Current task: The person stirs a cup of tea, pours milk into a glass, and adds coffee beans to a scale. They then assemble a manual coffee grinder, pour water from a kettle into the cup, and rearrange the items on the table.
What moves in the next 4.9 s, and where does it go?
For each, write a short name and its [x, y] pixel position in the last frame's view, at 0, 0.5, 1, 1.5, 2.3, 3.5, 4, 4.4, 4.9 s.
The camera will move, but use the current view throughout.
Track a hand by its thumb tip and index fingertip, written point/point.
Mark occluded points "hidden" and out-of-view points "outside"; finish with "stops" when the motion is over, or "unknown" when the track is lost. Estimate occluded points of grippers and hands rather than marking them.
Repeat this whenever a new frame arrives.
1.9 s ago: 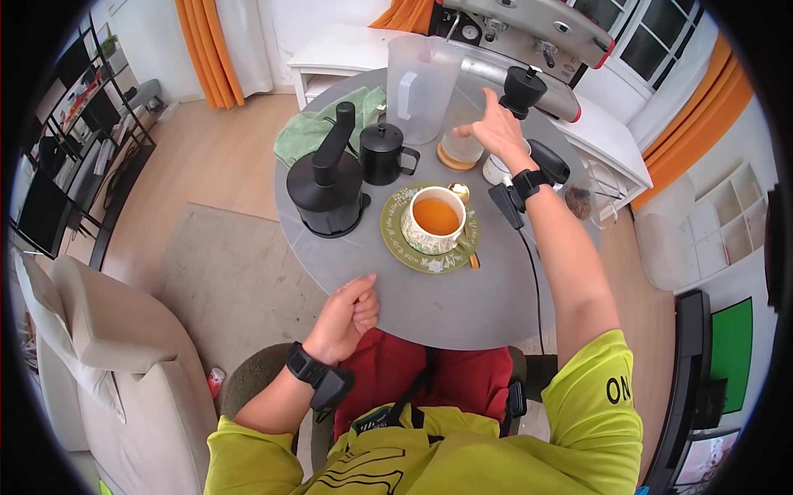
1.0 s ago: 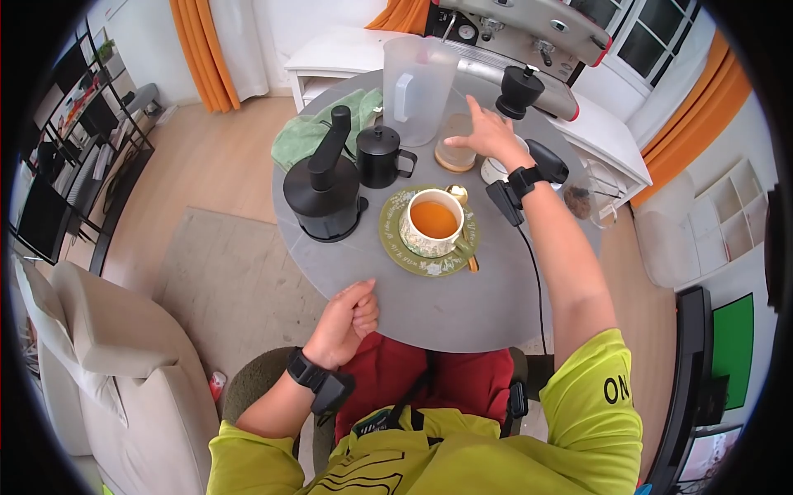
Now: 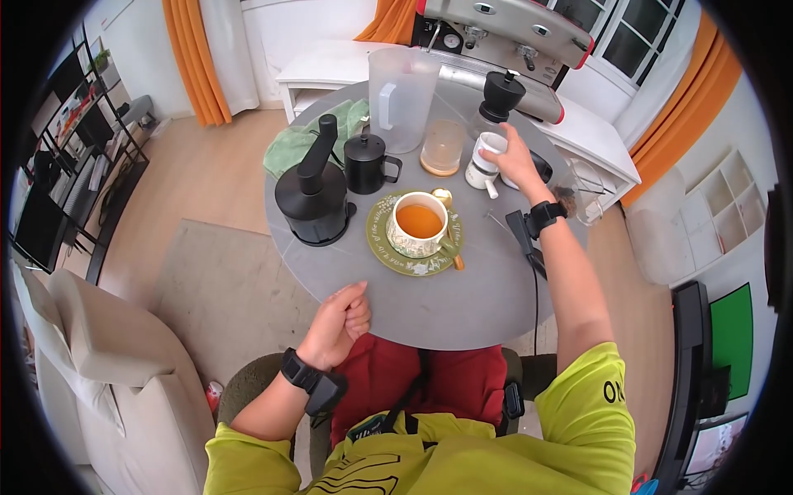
white cup-shaped filter insert: [489, 151] [455, 113] [449, 119] stops
black coffee scoop: hidden hidden hidden hidden [587, 192] [582, 192] [589, 185] [601, 183] [565, 165]
right hand: [480, 150]/[503, 122] [443, 117]/[472, 83] [439, 126]/[466, 91] [497, 166]/[506, 171] [597, 202]/[593, 201] [600, 186]/[596, 187] [614, 193]/[607, 190] [622, 200]/[618, 194] [592, 172]/[585, 168]

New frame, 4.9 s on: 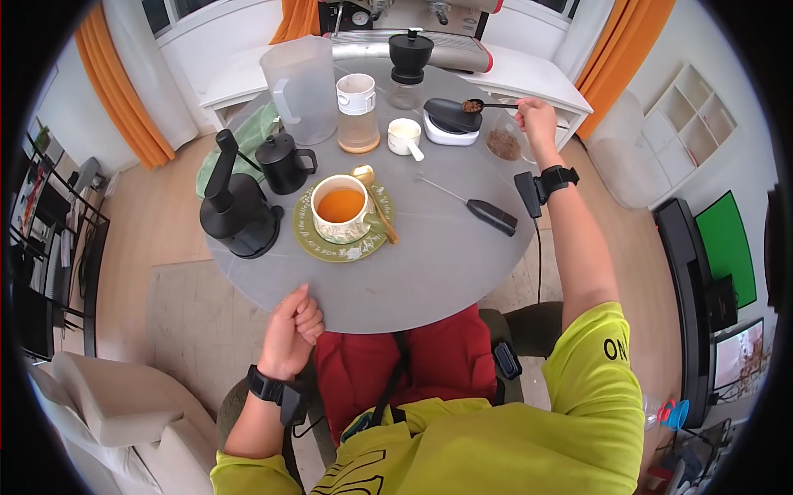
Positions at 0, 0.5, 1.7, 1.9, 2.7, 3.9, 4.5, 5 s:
black coffee scoop: [491, 106] [476, 105] [522, 127] [521, 128] [503, 106] hidden [523, 126] hidden
left hand: [301, 286]/[295, 311] [302, 286]/[296, 311] [284, 276]/[284, 304] [284, 286]/[284, 282] outside unknown
right hand: [523, 107]/[515, 104] [492, 102]/[492, 97] [545, 119]/[546, 121] [552, 120]/[552, 122] [504, 106]/[507, 99] unknown

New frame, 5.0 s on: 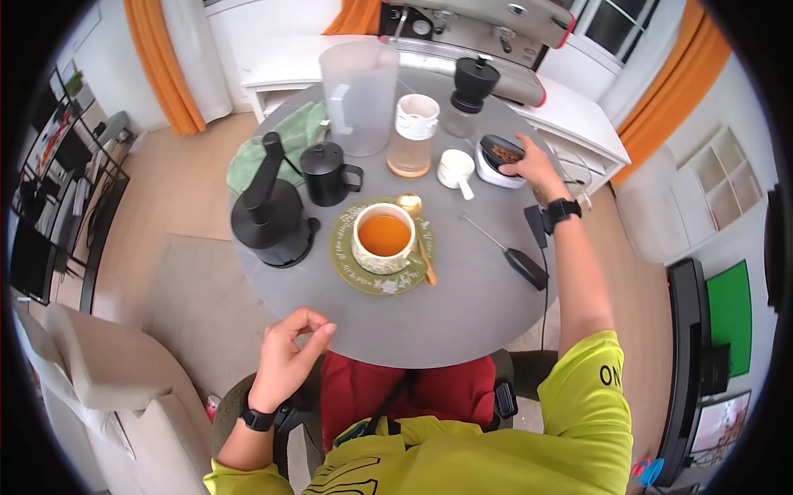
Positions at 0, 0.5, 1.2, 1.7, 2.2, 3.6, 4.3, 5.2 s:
black coffee scoop: hidden hidden hidden hidden hidden [567, 178] [573, 175] [546, 149]
black oval scale tray: [503, 151] [449, 57] [388, 43] [487, 76] [502, 146] [503, 154] stops
left hand: [327, 329]/[326, 331] [335, 346]/[337, 332] [330, 345]/[332, 332] [335, 341]/[338, 326] [336, 338]/[338, 327] [342, 341]/[344, 332] stops
right hand: [502, 170]/[517, 135] [452, 70]/[474, 39] [407, 56]/[391, 8] [482, 92]/[511, 62] [499, 164]/[522, 130] [583, 174]/[582, 171] [600, 178]/[593, 173] [582, 160]/[575, 155]

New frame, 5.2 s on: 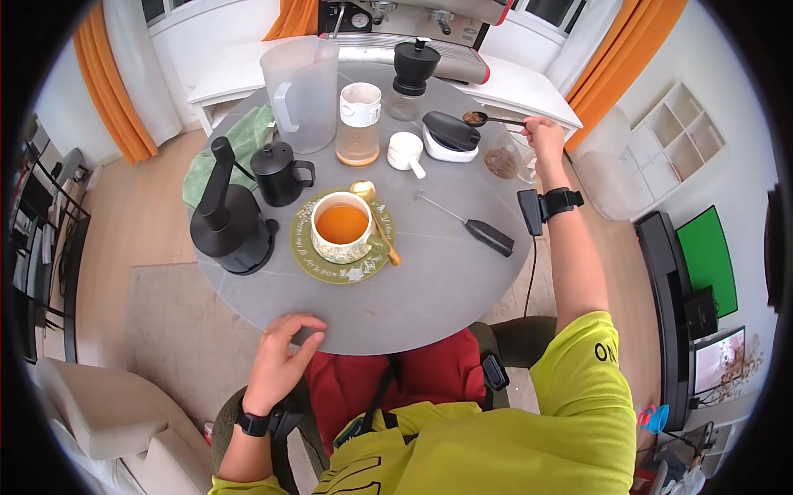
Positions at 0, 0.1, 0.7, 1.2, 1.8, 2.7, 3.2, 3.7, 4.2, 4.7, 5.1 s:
black coffee scoop: [493, 120] [486, 123] [490, 113] [537, 134] [501, 146] [509, 148] stops
black oval scale tray: [451, 130] [451, 130] [451, 130] [451, 130] [451, 130] [447, 128] [448, 128] [412, 62] [332, 37] [324, 37] [431, 73]
left hand: [319, 337]/[319, 328] [319, 337]/[319, 327] [319, 337]/[320, 327] [319, 337]/[320, 330] [269, 309]/[276, 314] [244, 302]/[251, 323] [254, 304]/[261, 318] [259, 305]/[266, 314] stops
right hand: [530, 125]/[523, 121] [522, 124]/[514, 122] [516, 113]/[515, 110] [566, 132]/[564, 132] [503, 124]/[505, 117] [447, 143]/[464, 111] [445, 141]/[464, 115] [411, 76]/[438, 53] [336, 52]/[348, 2] [339, 50]/[327, 0] [426, 87]/[458, 60]

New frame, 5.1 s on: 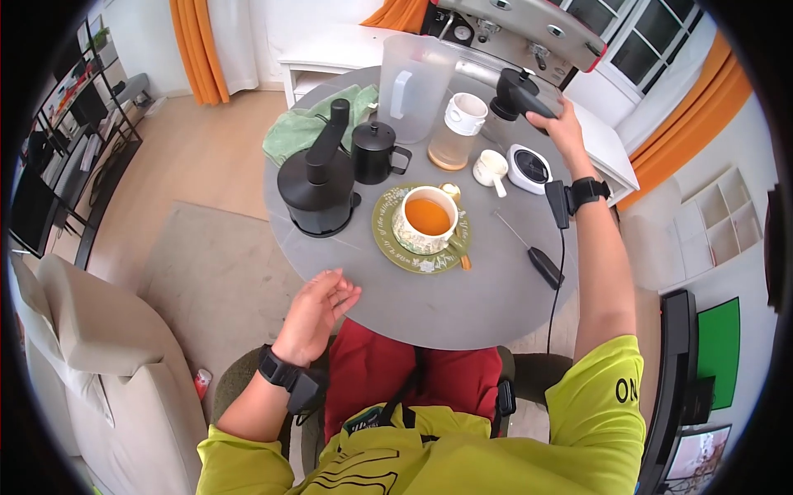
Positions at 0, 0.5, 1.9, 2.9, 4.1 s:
black oval scale tray: [533, 105] [535, 157] [536, 164] stops
right hand: [528, 117]/[557, 100] [531, 167]/[557, 148] [558, 337]/[564, 350] [601, 372]/[610, 352] [601, 181]/[601, 180]

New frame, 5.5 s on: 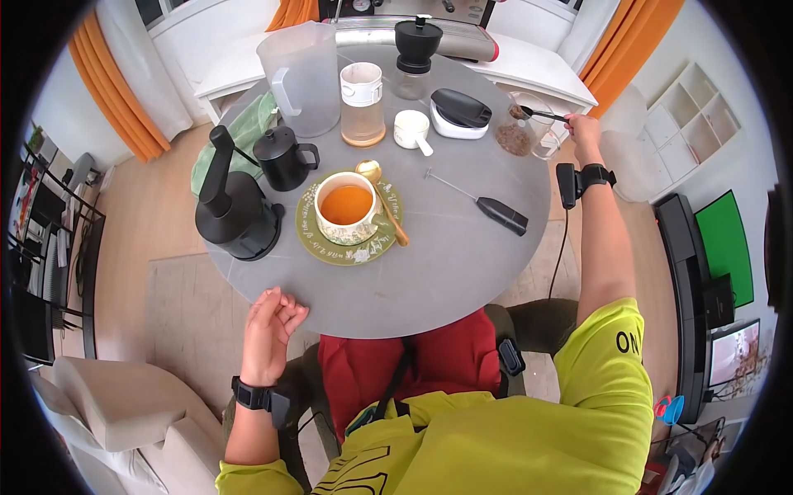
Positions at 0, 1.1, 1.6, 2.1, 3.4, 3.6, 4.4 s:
black coffee scoop: [540, 114] [492, 101] [500, 91] [550, 107] hidden hidden hidden
black oval scale tray: [461, 108] [461, 108] [461, 108] [461, 108] [457, 106] [458, 105] [402, 47]
right hand: [572, 119]/[563, 117] [525, 94]/[519, 93] [523, 87]/[521, 82] [581, 101]/[576, 101] [458, 121]/[475, 88] [455, 124]/[474, 87] [404, 53]/[430, 21]

